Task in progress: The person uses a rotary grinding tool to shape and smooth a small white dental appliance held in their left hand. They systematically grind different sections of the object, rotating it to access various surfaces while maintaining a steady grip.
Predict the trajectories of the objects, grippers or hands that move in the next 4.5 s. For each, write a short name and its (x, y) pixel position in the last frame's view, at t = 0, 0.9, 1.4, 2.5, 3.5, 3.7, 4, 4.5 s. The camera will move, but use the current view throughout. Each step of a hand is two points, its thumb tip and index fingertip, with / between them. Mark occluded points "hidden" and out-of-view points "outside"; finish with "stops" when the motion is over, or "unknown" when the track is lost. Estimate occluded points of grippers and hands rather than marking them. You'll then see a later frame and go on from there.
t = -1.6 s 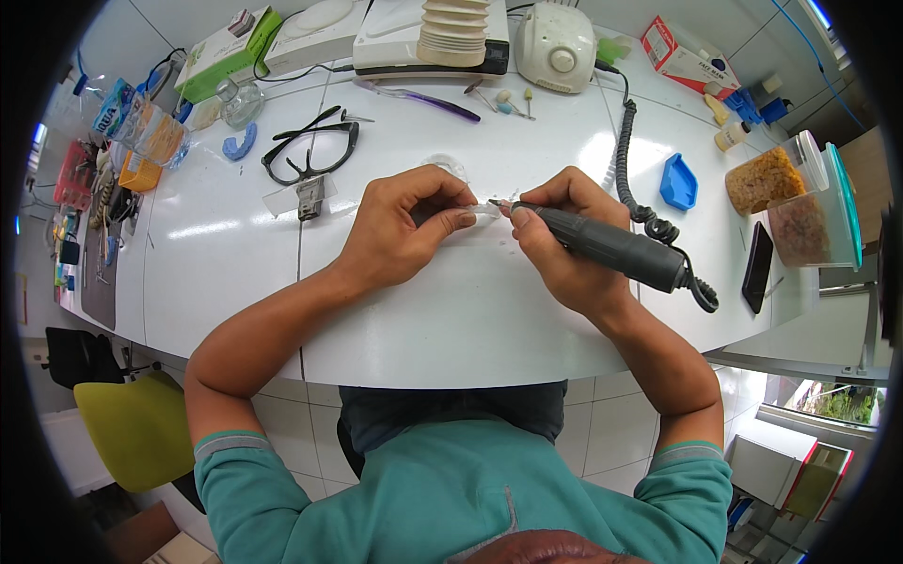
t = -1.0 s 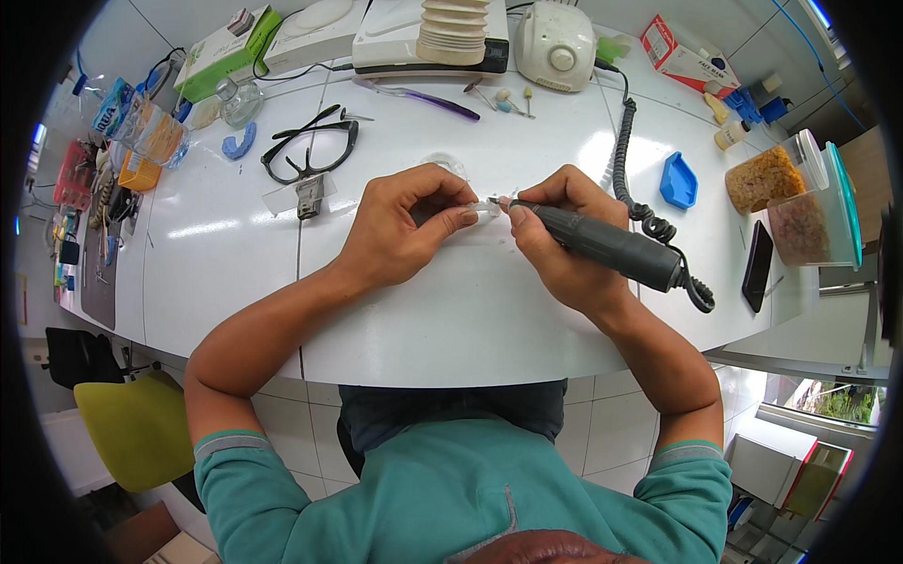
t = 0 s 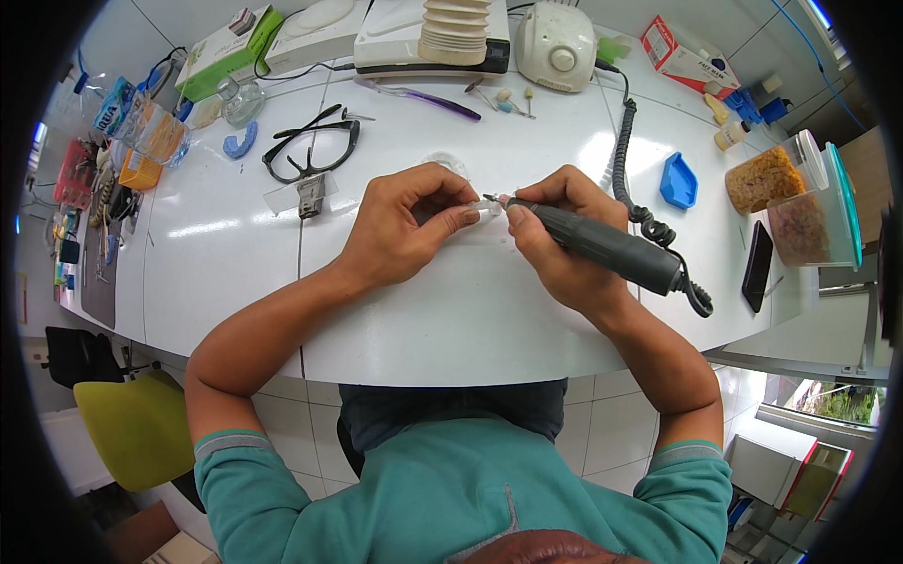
dark gray rotary grinding handpiece: (594, 241) (551, 259) (568, 245) (603, 230) stops
left hand: (468, 216)/(465, 204) (472, 226)/(475, 211) (437, 159)/(436, 177) (458, 207)/(463, 196) (466, 213)/(467, 202) stops
right hand: (511, 211)/(525, 197) (500, 224)/(496, 202) (513, 213)/(508, 195) (527, 199)/(520, 194) stops

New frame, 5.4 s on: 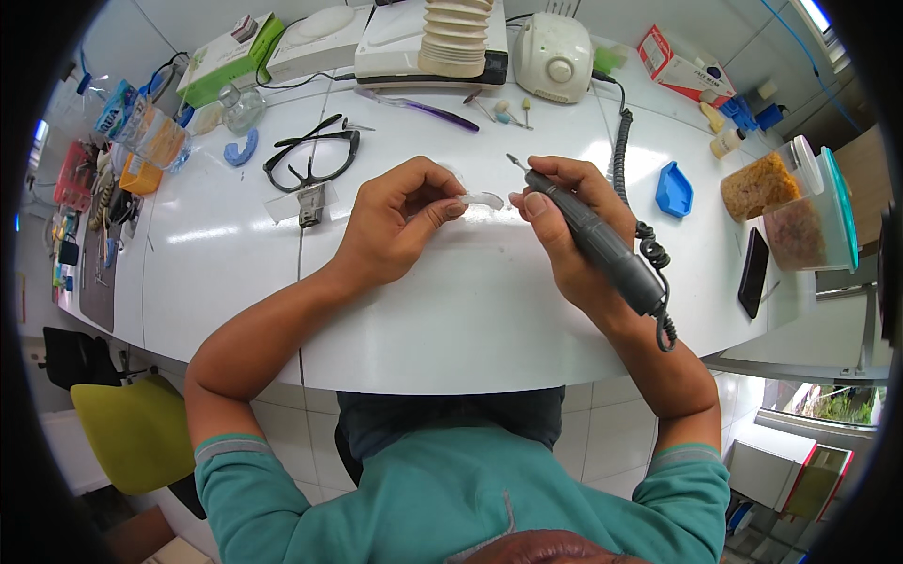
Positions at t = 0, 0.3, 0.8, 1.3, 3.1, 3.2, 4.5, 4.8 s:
dark gray rotary grinding handpiece: (594, 241) (578, 242) (548, 250) (536, 260) (608, 232) (608, 233) (605, 235) (601, 238)
small translucent white dental appliance: (481, 199) (487, 195) (489, 211) (482, 223) (485, 207) (485, 207) (483, 215) (482, 216)
left hand: (455, 210)/(457, 197) (458, 212)/(460, 200) (467, 228)/(474, 203) (459, 232)/(462, 221) (462, 220)/(454, 209) (461, 221)/(454, 209) (465, 226)/(464, 213) (465, 232)/(462, 215)
right hand: (527, 197)/(530, 170) (511, 208)/(515, 175) (504, 221)/(510, 198) (500, 228)/(501, 209) (544, 201)/(539, 180) (543, 203)/(540, 184) (535, 208)/(534, 206) (527, 215)/(530, 209)

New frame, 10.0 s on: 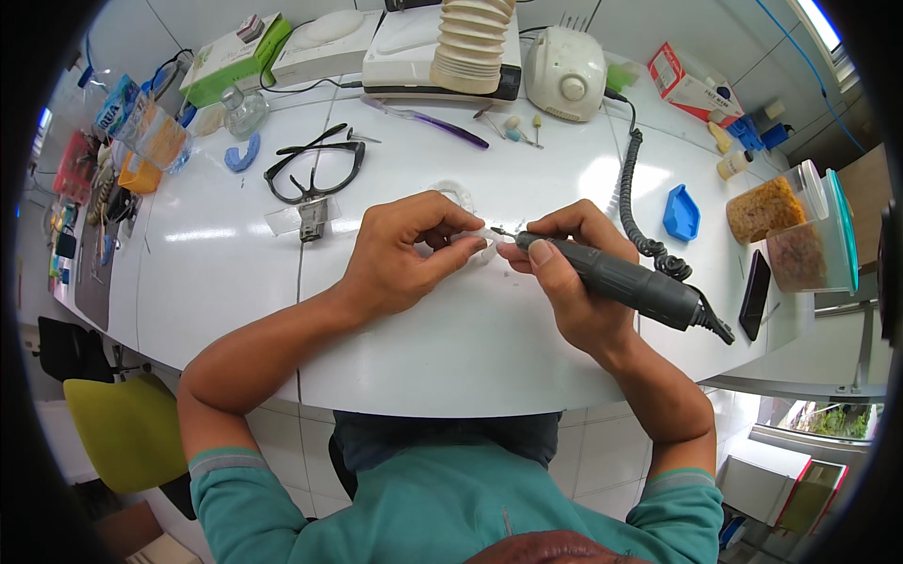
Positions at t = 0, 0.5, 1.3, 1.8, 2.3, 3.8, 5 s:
dark gray rotary grinding handpiece: (610, 275) (611, 271) (611, 270) (613, 270) (609, 267) (602, 278) (597, 258)

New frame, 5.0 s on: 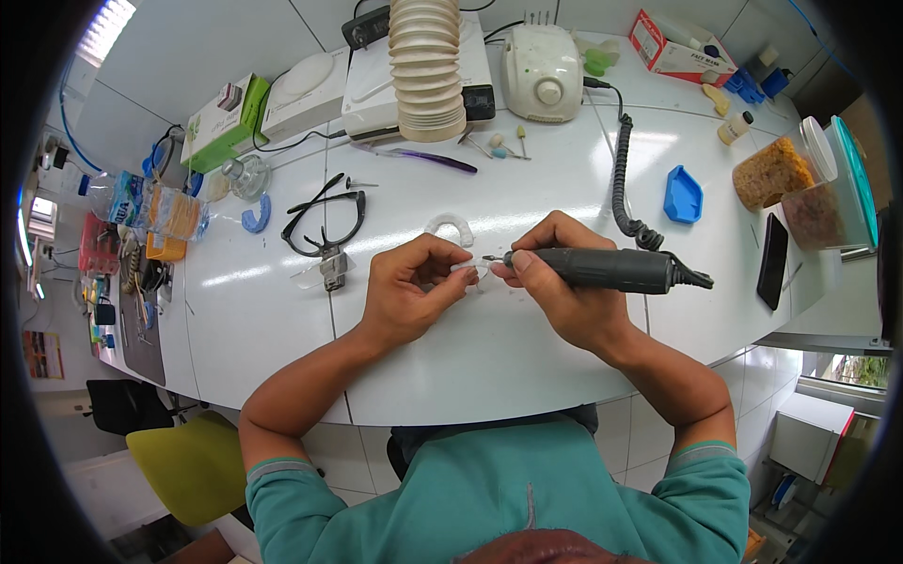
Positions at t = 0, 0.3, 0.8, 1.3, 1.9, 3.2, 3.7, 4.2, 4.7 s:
dark gray rotary grinding handpiece: (590, 268) (590, 271) (588, 273) (588, 282) (585, 291) (585, 286) (588, 298) (581, 305) (576, 305)
right hand: (514, 256)/(520, 259) (522, 260)/(522, 260) (510, 263)/(521, 260) (518, 269)/(522, 264) (507, 275)/(519, 266) (515, 270)/(520, 263) (512, 272)/(522, 256) (505, 285)/(516, 264) (502, 282)/(513, 259)

